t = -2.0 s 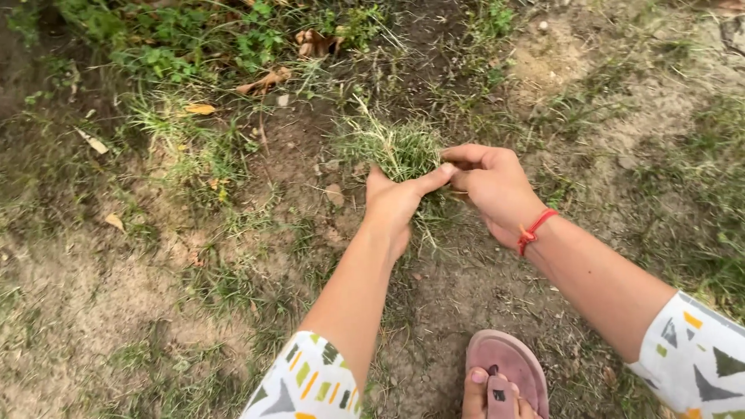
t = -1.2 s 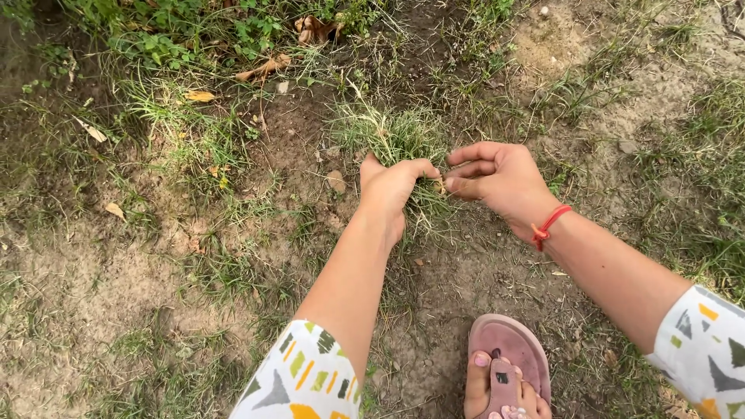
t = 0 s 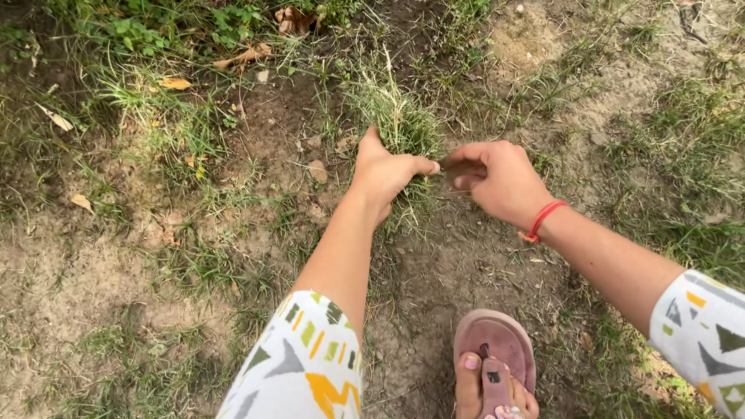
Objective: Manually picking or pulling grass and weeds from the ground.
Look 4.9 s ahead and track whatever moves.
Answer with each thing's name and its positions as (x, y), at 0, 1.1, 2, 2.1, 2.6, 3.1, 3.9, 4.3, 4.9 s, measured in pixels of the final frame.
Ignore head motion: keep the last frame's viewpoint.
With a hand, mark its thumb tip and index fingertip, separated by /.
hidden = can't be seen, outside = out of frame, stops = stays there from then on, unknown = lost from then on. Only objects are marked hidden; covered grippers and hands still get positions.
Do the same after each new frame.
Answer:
bunch of pulled grass: (399, 130) (365, 149) (366, 126) (366, 125) (365, 123) (380, 119) (378, 128) (356, 132) (342, 128)
left hand: (432, 166)/(368, 124) (392, 190)/(337, 147) (396, 155)/(355, 126) (393, 154)/(337, 127) (394, 156)/(334, 126) (427, 130)/(392, 120) (417, 141)/(355, 134) (386, 142)/(321, 146) (378, 140)/(313, 143)
right hand: (460, 183)/(442, 169) (425, 199)/(417, 193) (424, 199)/(411, 175) (434, 194)/(416, 173) (451, 180)/(448, 178) (424, 136)/(414, 117) (464, 136)/(448, 126) (446, 142)/(437, 133) (425, 129)/(414, 112)

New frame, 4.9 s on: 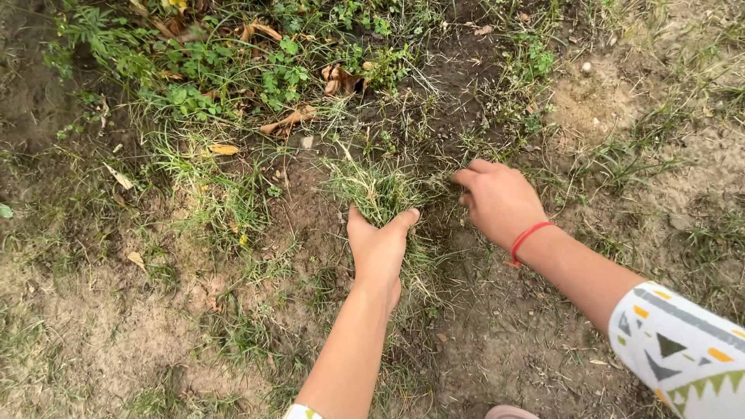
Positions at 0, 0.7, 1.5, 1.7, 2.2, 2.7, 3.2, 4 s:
bunch of pulled grass: (380, 196) (389, 197) (399, 182) (404, 167) (382, 165) (385, 166) (377, 172) (324, 194)
left hand: (416, 212)/(350, 207) (427, 209)/(376, 192) (440, 192)/(389, 185) (442, 191)/(403, 179) (409, 192)/(380, 168) (411, 197)/(356, 168) (407, 201)/(342, 175) (354, 217)/(326, 191)
right hand: (468, 196)/(456, 177) (447, 200)/(442, 198) (449, 206)/(431, 178) (448, 206)/(440, 177) (440, 211)/(433, 189) (431, 207)/(428, 196) (438, 214)/(437, 200) (392, 244)/(382, 223)

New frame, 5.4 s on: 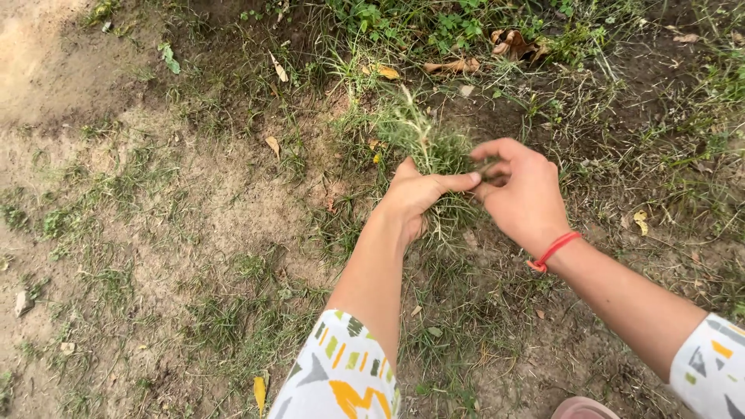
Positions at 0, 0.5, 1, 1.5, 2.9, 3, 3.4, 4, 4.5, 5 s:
bunch of pulled grass: (434, 158) (425, 154) (422, 158) (419, 160) (419, 170) (415, 171) (399, 172) (392, 172) (435, 170) (442, 179)
left hand: (479, 177)/(424, 160) (450, 186)/(397, 161) (453, 187)/(392, 164) (440, 193)/(390, 164) (444, 198)/(401, 173) (440, 198)/(402, 175) (428, 202)/(369, 175) (422, 205)/(367, 176) (466, 200)/(419, 173) (465, 210)/(413, 174)
right hand: (470, 186)/(473, 161) (471, 184)/(471, 157) (483, 193)/(467, 167) (472, 199)/(462, 173) (477, 258)/(452, 230) (482, 257)/(454, 236) (481, 233)/(465, 226) (504, 215)/(493, 190) (541, 228)/(520, 215) (492, 258)/(478, 254)

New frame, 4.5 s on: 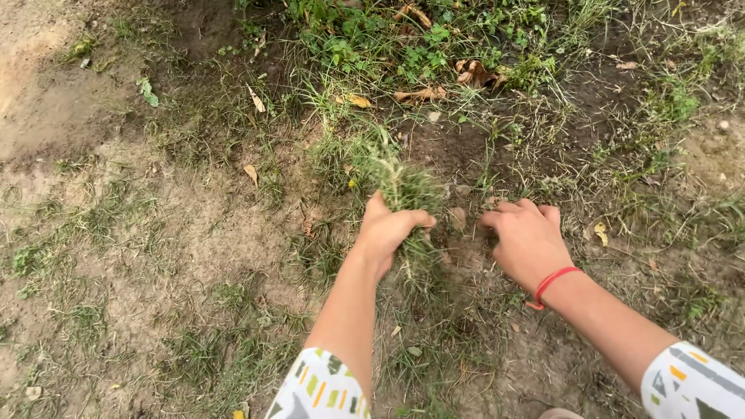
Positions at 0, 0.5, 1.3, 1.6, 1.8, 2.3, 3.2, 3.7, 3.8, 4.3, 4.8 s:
bunch of pulled grass: (405, 193) (412, 202) (409, 202) (417, 200) (434, 199) (482, 183) (495, 205) (491, 208) (498, 205) (504, 210) (496, 223)
left hand: (434, 223)/(391, 195) (434, 232)/(385, 197) (431, 231)/(379, 197) (438, 232)/(389, 198) (459, 227)/(403, 194) (505, 230)/(457, 178) (526, 244)/(467, 190) (516, 245)/(450, 197) (523, 245)/(455, 198) (531, 245)/(489, 202) (523, 255)/(457, 213)
right hand: (507, 246)/(488, 234) (463, 277)/(450, 273) (454, 289)/(454, 288) (481, 246)/(470, 247) (479, 223)/(480, 215) (519, 237)/(513, 193) (556, 273)/(548, 261) (555, 311)/(548, 300) (547, 309)/(541, 296) (526, 310)/(511, 304) (562, 250)/(557, 246)

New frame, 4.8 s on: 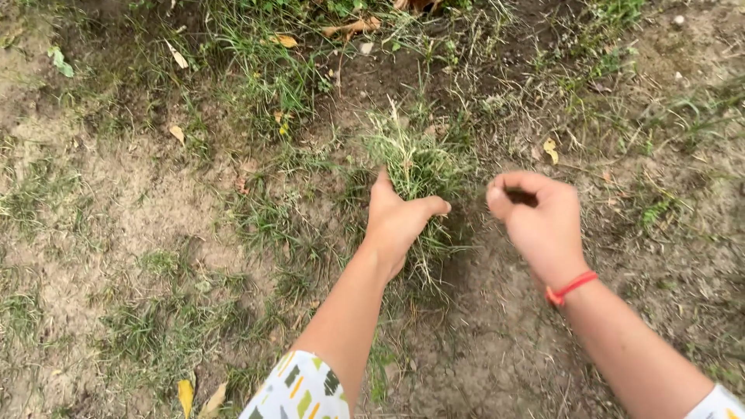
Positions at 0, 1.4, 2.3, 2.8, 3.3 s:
bunch of pulled grass: (419, 175) (370, 178) (396, 176) (392, 193) (372, 175)
left hand: (445, 207)/(381, 168) (390, 213)/(365, 175) (414, 213)/(359, 170) (419, 214)/(386, 175) (389, 203)/(336, 170)
right hand: (487, 197)/(482, 192) (380, 344)/(369, 330) (435, 209)/(432, 204) (411, 223)/(415, 190) (468, 210)/(462, 198)

